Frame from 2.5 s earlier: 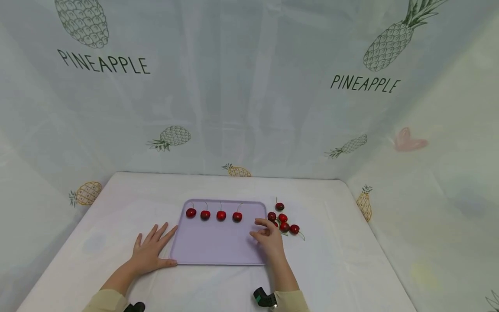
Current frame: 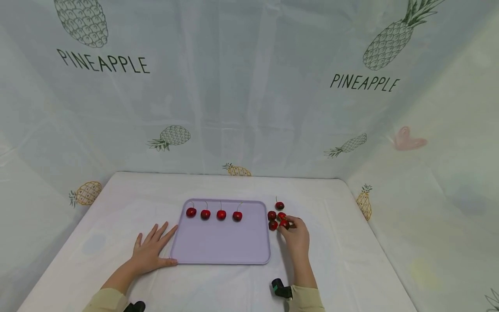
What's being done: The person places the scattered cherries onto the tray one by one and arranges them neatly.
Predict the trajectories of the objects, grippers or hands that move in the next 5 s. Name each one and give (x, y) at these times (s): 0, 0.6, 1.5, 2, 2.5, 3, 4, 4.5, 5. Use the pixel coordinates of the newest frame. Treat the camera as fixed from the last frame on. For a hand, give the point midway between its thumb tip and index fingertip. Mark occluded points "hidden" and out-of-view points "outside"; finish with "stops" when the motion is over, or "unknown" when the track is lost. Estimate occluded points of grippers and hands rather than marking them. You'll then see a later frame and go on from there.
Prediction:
red cherry: (284, 224) (278, 220) (255, 217) stops
red cherry: (273, 225) (273, 225) hidden hidden hidden hidden hidden (283, 228) (283, 229)
right hand: (285, 225) (276, 221) (254, 219) (252, 221) (252, 220) (252, 219) (268, 225) (278, 228) (282, 231)

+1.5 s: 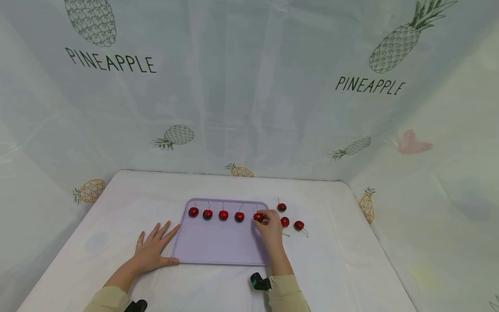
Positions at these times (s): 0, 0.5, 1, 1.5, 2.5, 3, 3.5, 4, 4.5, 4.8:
red cherry: hidden hidden hidden hidden hidden (286, 229) (285, 230) (285, 228) (274, 223) (265, 221)
right hand: (257, 220) (255, 221) (255, 220) (255, 220) (271, 226) (281, 230) (284, 232) (283, 231) (273, 224) (262, 223)

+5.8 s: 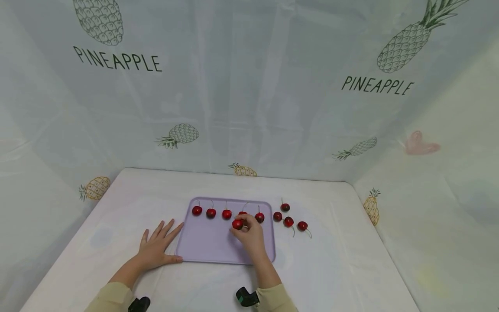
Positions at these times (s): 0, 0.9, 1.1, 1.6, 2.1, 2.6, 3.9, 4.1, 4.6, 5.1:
red cherry: (237, 224) (208, 224) (202, 225) (192, 230) stops
right hand: (233, 227) (203, 228) (198, 228) (189, 235) stops

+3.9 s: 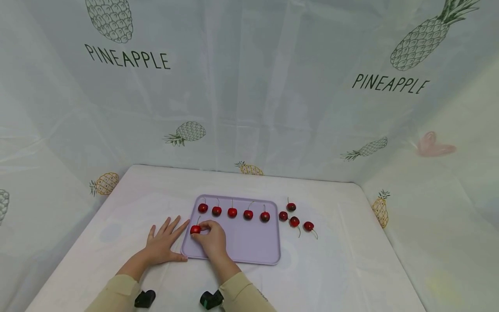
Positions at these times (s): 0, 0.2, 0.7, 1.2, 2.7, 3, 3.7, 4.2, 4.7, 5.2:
right hand: (193, 235) (193, 234) (193, 234) (193, 234) (254, 226) (273, 227) (296, 227) (296, 224) (294, 225) (287, 222)

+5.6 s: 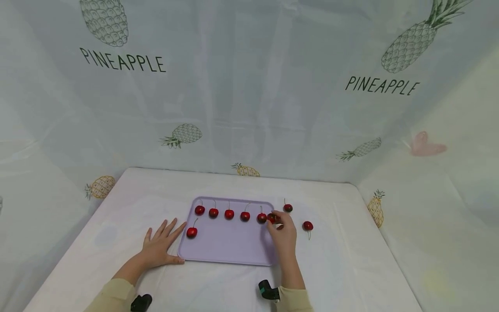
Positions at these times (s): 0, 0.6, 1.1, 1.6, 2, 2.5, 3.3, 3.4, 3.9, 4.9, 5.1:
red cherry: (271, 218) (247, 220) (232, 225) (221, 229) (214, 230) (212, 229) stops
right hand: (271, 219) (246, 222) (231, 227) (219, 233) (213, 234) (209, 234) stops

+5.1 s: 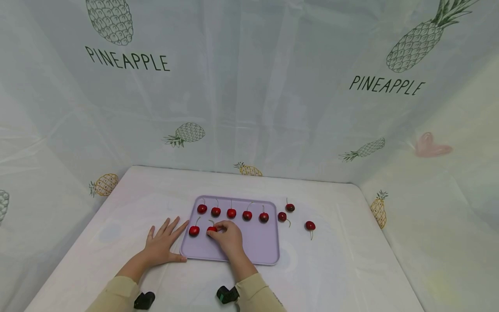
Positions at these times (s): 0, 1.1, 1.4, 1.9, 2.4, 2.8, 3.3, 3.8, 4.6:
red cherry: (281, 217) (281, 217) (281, 217) (282, 216) (282, 216) (282, 215) (282, 216) (276, 217) (250, 223)
right hand: (209, 234) (223, 226) (244, 221) (272, 220) (284, 219) (284, 218) (284, 218) (276, 218) (248, 226)

